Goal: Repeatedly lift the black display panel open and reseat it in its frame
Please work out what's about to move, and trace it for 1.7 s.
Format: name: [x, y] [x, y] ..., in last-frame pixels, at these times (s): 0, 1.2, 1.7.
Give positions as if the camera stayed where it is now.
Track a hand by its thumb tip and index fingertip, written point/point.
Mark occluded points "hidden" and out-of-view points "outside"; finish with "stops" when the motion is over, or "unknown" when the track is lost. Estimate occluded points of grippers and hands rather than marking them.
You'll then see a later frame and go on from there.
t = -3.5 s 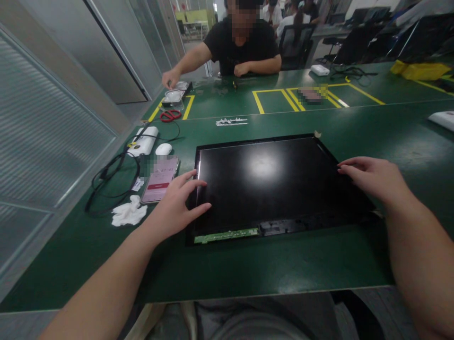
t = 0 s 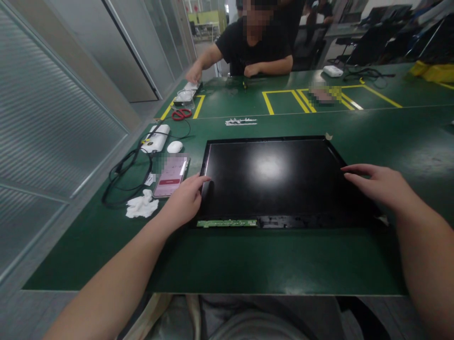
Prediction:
left hand: [198, 192]/[210, 180] [204, 181]/[198, 170] [211, 177]/[208, 170]

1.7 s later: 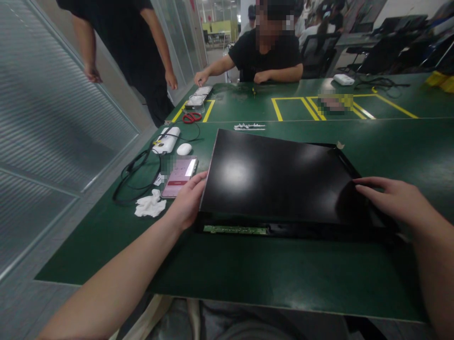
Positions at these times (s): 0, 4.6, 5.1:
black display panel: [280, 180] [371, 145] [336, 157]
left hand: [220, 181]/[216, 174] [209, 170]/[220, 173] [209, 176]/[214, 168]
right hand: [355, 186]/[353, 186] outside unknown

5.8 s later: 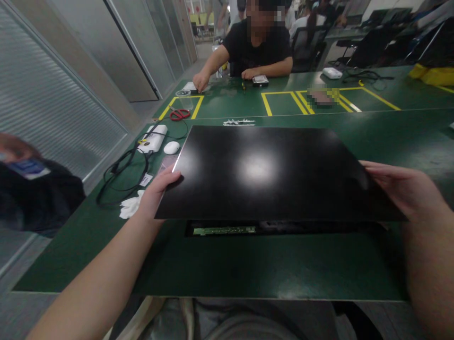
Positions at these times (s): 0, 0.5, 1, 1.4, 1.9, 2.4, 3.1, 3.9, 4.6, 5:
black display panel: [270, 170] [258, 175] [266, 176] stops
left hand: [184, 173]/[191, 154] [191, 175]/[195, 164] [203, 179]/[206, 171] [208, 182]/[208, 173] [207, 180]/[206, 167] [205, 182]/[204, 169] stops
right hand: [360, 170]/[356, 162] [350, 172]/[349, 163] [351, 171]/[350, 166] [353, 172]/[351, 168] [348, 174]/[346, 174] stops

